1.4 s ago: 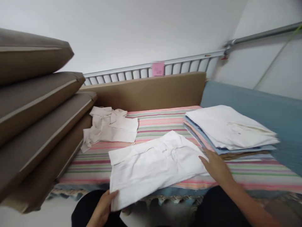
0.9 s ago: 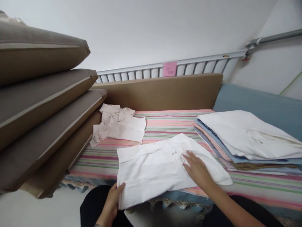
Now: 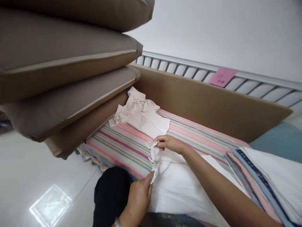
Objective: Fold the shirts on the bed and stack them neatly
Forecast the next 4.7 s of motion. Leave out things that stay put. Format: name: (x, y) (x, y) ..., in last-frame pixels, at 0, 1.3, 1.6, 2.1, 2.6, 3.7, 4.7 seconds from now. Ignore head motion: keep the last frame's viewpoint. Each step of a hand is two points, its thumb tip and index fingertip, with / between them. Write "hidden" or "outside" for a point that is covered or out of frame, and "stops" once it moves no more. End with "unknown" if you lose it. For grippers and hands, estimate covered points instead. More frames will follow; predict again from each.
white garment with tie strings: (186, 186) (191, 187) (186, 187) (192, 185) (195, 188) (195, 183) (193, 186)
left hand: (149, 184)/(155, 173) (163, 188)/(162, 171) (148, 183)/(141, 163) (145, 181)/(148, 179) (146, 176)/(147, 172) (142, 158)/(143, 159) (148, 178)/(149, 181)
right hand: (154, 146)/(152, 146) (171, 148)/(170, 146) (174, 151)/(174, 150) (155, 160)/(158, 160) (153, 163)/(155, 164) (158, 163)/(158, 166) (161, 164)/(162, 166)

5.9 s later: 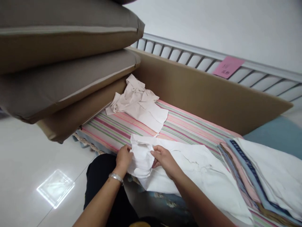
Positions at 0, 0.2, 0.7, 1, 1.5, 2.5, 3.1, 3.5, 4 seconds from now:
white garment with tie strings: (191, 172) (189, 170) (187, 170) (187, 169) (191, 170) (186, 170) (187, 166) (186, 166) (187, 169)
left hand: (131, 153)/(132, 150) (133, 151)/(134, 150) (142, 155)/(139, 146) (138, 155)/(136, 158) (131, 152)/(130, 156) (135, 153)/(134, 155) (132, 148)/(131, 154) stops
right hand: (150, 150)/(151, 152) (140, 150)/(143, 152) (140, 149)/(141, 149) (143, 146)/(144, 149) (148, 142)/(149, 145) (150, 151)/(148, 143) (153, 127)/(151, 130) (150, 127)/(149, 129) (141, 149)/(140, 146)

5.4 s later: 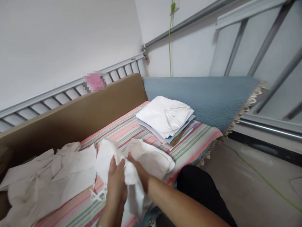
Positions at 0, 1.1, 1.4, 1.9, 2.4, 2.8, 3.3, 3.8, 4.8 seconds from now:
white garment with tie strings: (132, 167) (139, 175) (135, 172) (124, 186) (125, 186) (121, 186) (126, 182) stops
left hand: (126, 159)/(122, 153) (117, 164)/(118, 164) (112, 165)/(111, 163) outside (100, 187)/(100, 196) (92, 188)/(94, 188) (102, 205)/(107, 206) (103, 215)/(105, 215) (110, 193)/(106, 184)

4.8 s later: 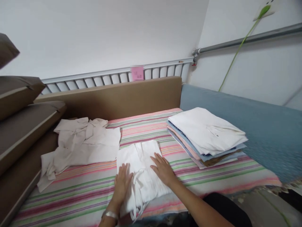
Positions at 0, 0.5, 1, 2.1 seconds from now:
white garment with tie strings: (143, 173) (142, 161) (175, 136) (201, 129)
right hand: (153, 165)/(152, 157) (160, 164)/(159, 161) (202, 110)/(197, 108) (206, 115)/(206, 110)

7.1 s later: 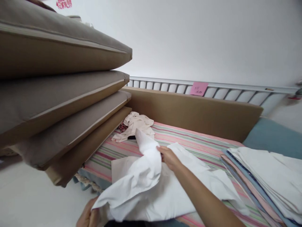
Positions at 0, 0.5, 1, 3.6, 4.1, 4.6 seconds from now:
white short-sleeved shirt: (158, 183) (170, 180) (185, 176) (165, 170) (163, 169) (165, 167)

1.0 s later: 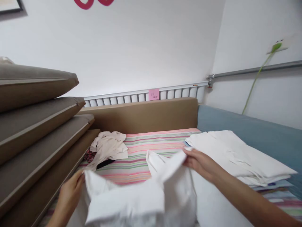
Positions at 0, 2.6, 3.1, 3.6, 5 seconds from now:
white short-sleeved shirt: (142, 199) (139, 191) (140, 190) (136, 189) (129, 166)
left hand: (83, 174)/(85, 174) (153, 215)/(150, 197) stops

